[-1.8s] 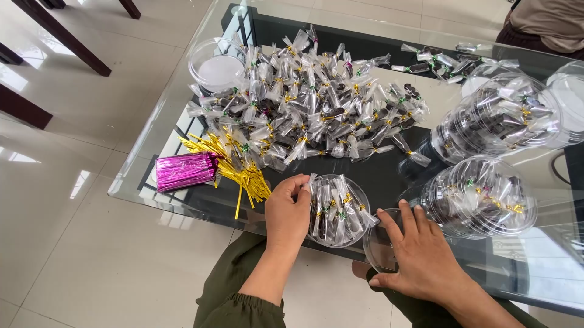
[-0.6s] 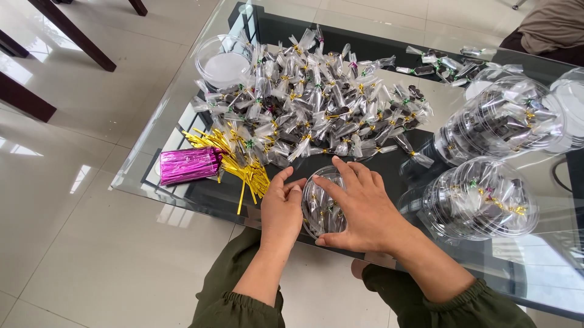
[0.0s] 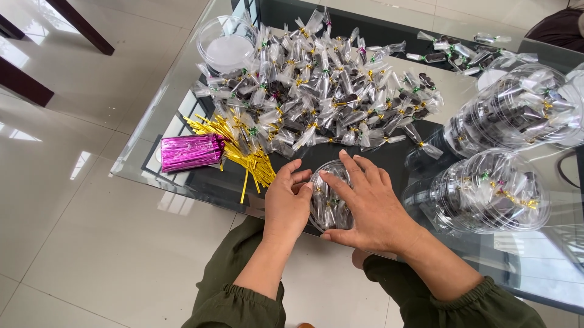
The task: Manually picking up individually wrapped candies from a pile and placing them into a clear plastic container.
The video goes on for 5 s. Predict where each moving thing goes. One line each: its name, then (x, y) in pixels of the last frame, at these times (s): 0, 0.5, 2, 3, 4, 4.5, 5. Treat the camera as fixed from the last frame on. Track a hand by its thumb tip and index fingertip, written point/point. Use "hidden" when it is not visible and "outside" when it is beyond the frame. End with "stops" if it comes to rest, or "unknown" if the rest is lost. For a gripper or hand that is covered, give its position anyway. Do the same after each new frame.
clear round container full of candies: (338, 200) (336, 203) (342, 202) (352, 211) (459, 225) (522, 182) (498, 182)
clear round plastic lid: (341, 196) (340, 199) (348, 199) (357, 208) (473, 222) (543, 178) (518, 179)
left hand: (310, 187)/(300, 162) (308, 191)/(303, 165) (315, 186)/(315, 173) (315, 189)/(354, 179) (423, 192)/(429, 188) (519, 165)/(489, 148) (504, 167)/(473, 152)
right hand: (323, 238)/(322, 177) (322, 243)/(319, 180) (330, 239)/(330, 179) (338, 258)/(341, 187) (522, 246)/(526, 222) outside (568, 189)/(557, 184)

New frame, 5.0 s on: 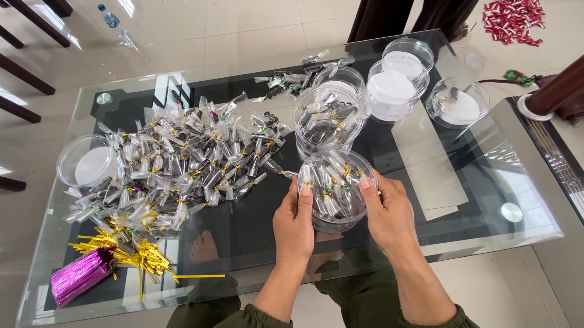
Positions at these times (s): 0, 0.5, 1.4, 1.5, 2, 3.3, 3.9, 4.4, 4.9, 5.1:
clear round container full of candies: (337, 187) (308, 197) stops
clear round container with white liner: (89, 163) (89, 163) (89, 163) (89, 163) (85, 161) (194, 252) (184, 254) (57, 249) (18, 267) (14, 269)
clear round plastic lid: (86, 159) (86, 159) (86, 159) (86, 159) (82, 157) (193, 245) (262, 243) (250, 234) stops
bunch of gold twist ties: (133, 252) (133, 252) (133, 252) (133, 252) (133, 252) (133, 252) (133, 252) (133, 252) (144, 259) (139, 256)
left hand: (306, 189)/(296, 178) (296, 192)/(280, 178) (102, 257)/(94, 253) (105, 260)/(97, 254) (106, 264)/(101, 255) (156, 232)/(180, 223) (148, 244)/(161, 226) (17, 271)/(22, 260) outside outside
right hand: (365, 180)/(370, 172) (381, 184)/(394, 169) (65, 201)/(59, 158) (52, 198)/(56, 142) (74, 187)/(75, 142) (187, 276)/(205, 213) (292, 222)/(278, 231) (230, 322)/(238, 264) (140, 317)/(128, 265) (122, 305)/(130, 257)

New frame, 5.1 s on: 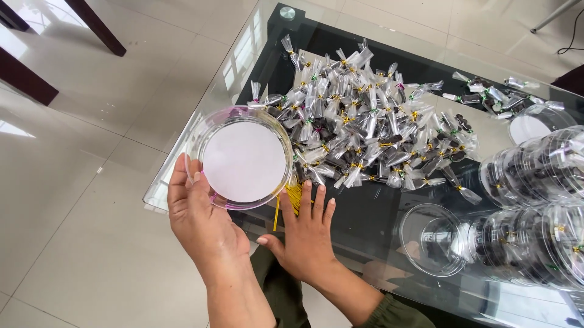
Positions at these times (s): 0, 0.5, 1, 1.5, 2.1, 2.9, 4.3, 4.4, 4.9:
clear round container with white liner: (243, 159) (250, 178) (359, 238) (366, 240) (368, 247) stops
bunch of gold twist ties: (289, 195) (273, 179) stops
wrapped candy with gold tie: hidden hidden (368, 151) (361, 265) stops
wrapped candy with gold tie: hidden hidden hidden hidden (372, 153) (362, 247) (369, 257) stops
left hand: (199, 179)/(183, 159) (205, 179)/(196, 162) (335, 206)/(340, 196) (335, 221)/(335, 202) (317, 200)/(315, 192) (337, 213)/(335, 200) (337, 219)/(337, 208) (336, 219)/(335, 209) (334, 212)/(335, 209)
right hand: (258, 235)/(283, 192) (312, 180)/(313, 150) (373, 161)/(377, 126) (361, 190)/(359, 182) (371, 159)/(377, 133) (364, 243)/(355, 224) (378, 230)/(378, 224) (400, 195)/(398, 188) (435, 162)/(438, 152)

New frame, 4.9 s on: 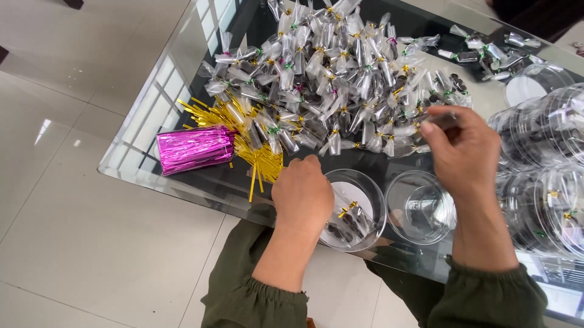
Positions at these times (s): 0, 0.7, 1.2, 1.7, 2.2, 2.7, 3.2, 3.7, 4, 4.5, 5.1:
wrapped candy with gold tie: (427, 120) (355, 200) (355, 200) (355, 200) hidden hidden hidden hidden hidden hidden hidden
wrapped candy with gold tie: hidden hidden (411, 140) (392, 173) (336, 206) hidden hidden hidden hidden hidden hidden
wrapped candy with gold tie: hidden hidden hidden hidden hidden (368, 148) (368, 148) (362, 147) (383, 183) (350, 194) (350, 195)
left hand: (314, 181)/(315, 177) (318, 193)/(325, 176) (320, 181)/(327, 170) (374, 178)/(376, 164) (311, 142)/(312, 127) (347, 182)/(351, 165) (325, 174)/(329, 178) (315, 195)/(321, 178) (315, 196)/(320, 182) (334, 181)/(330, 186) (318, 192)/(331, 186)
right hand: (425, 124)/(428, 113) (374, 178)/(380, 175) (433, 140)/(430, 138) (418, 182)/(420, 184) (348, 211)/(348, 207) (357, 201)/(360, 191) (356, 188)/(348, 188) (365, 155)/(353, 136) (387, 180)/(393, 156) (357, 200)/(362, 199) (364, 137)/(373, 130)

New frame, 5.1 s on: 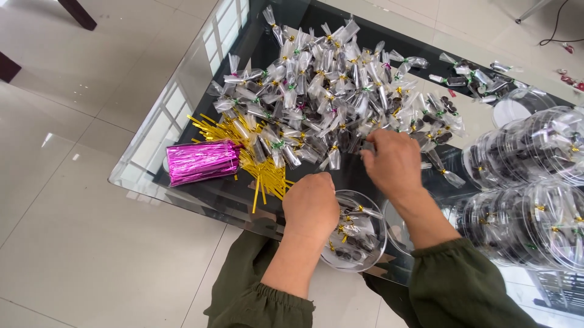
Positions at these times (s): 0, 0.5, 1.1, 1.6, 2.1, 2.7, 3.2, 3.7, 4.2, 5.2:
wrapped candy with green tie: (372, 146) (388, 212) (454, 309) outside outside (337, 232) hidden hidden hidden hidden
wrapped candy with gold tie: hidden hidden hidden hidden hidden hidden hidden (417, 167) (359, 209) hidden
left hand: (319, 202)/(331, 197) (320, 189)/(334, 193) (428, 285)/(432, 273) outside outside outside outside/(301, 311) outside/(335, 305) (374, 280)/(351, 220) (389, 272)/(364, 212)
right hand: (362, 151)/(371, 144) (396, 234)/(386, 206) (435, 298)/(451, 303) outside outside (345, 242)/(336, 241) (372, 176)/(373, 165) (421, 179)/(411, 157) (377, 229)/(376, 208) (374, 175)/(381, 163)

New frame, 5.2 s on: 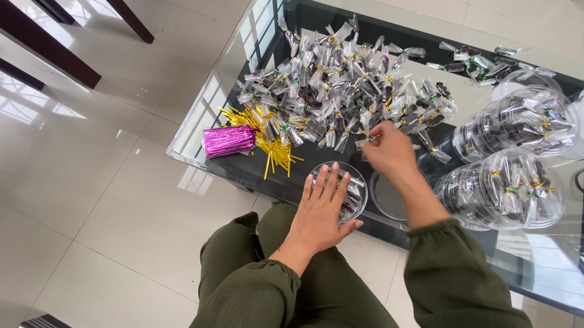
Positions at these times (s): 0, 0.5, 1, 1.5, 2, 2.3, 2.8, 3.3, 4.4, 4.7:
wrapped candy in clear cellophane: (370, 141) (346, 189) hidden hidden hidden hidden hidden hidden hidden hidden
wrapped candy in clear cellophane: hidden (375, 142) (367, 140) (347, 179) hidden hidden hidden hidden hidden hidden
wrapped candy with gold tie: hidden hidden hidden (382, 139) (382, 139) (381, 136) (352, 187) (332, 200) hidden hidden
wrapped candy with gold tie: hidden (403, 155) (403, 155) (403, 155) (403, 155) (403, 155) (403, 155) (403, 155) (347, 188) (343, 196)
left hand: (363, 219)/(348, 175) (359, 223)/(343, 175) (358, 221)/(345, 179) (310, 191)/(298, 162) (358, 217)/(348, 186) (363, 223)/(350, 185) (350, 194)/(350, 181) (321, 205)/(308, 176) (345, 212)/(309, 169) (351, 222)/(333, 174)
right hand: (363, 149)/(370, 139) (352, 190)/(350, 188) (368, 146)/(358, 142) (357, 184)/(366, 179) (361, 187)/(361, 186) (372, 145)/(383, 138) (376, 175)/(372, 163) (335, 203)/(333, 193) (351, 184)/(348, 172) (344, 183)/(338, 179)

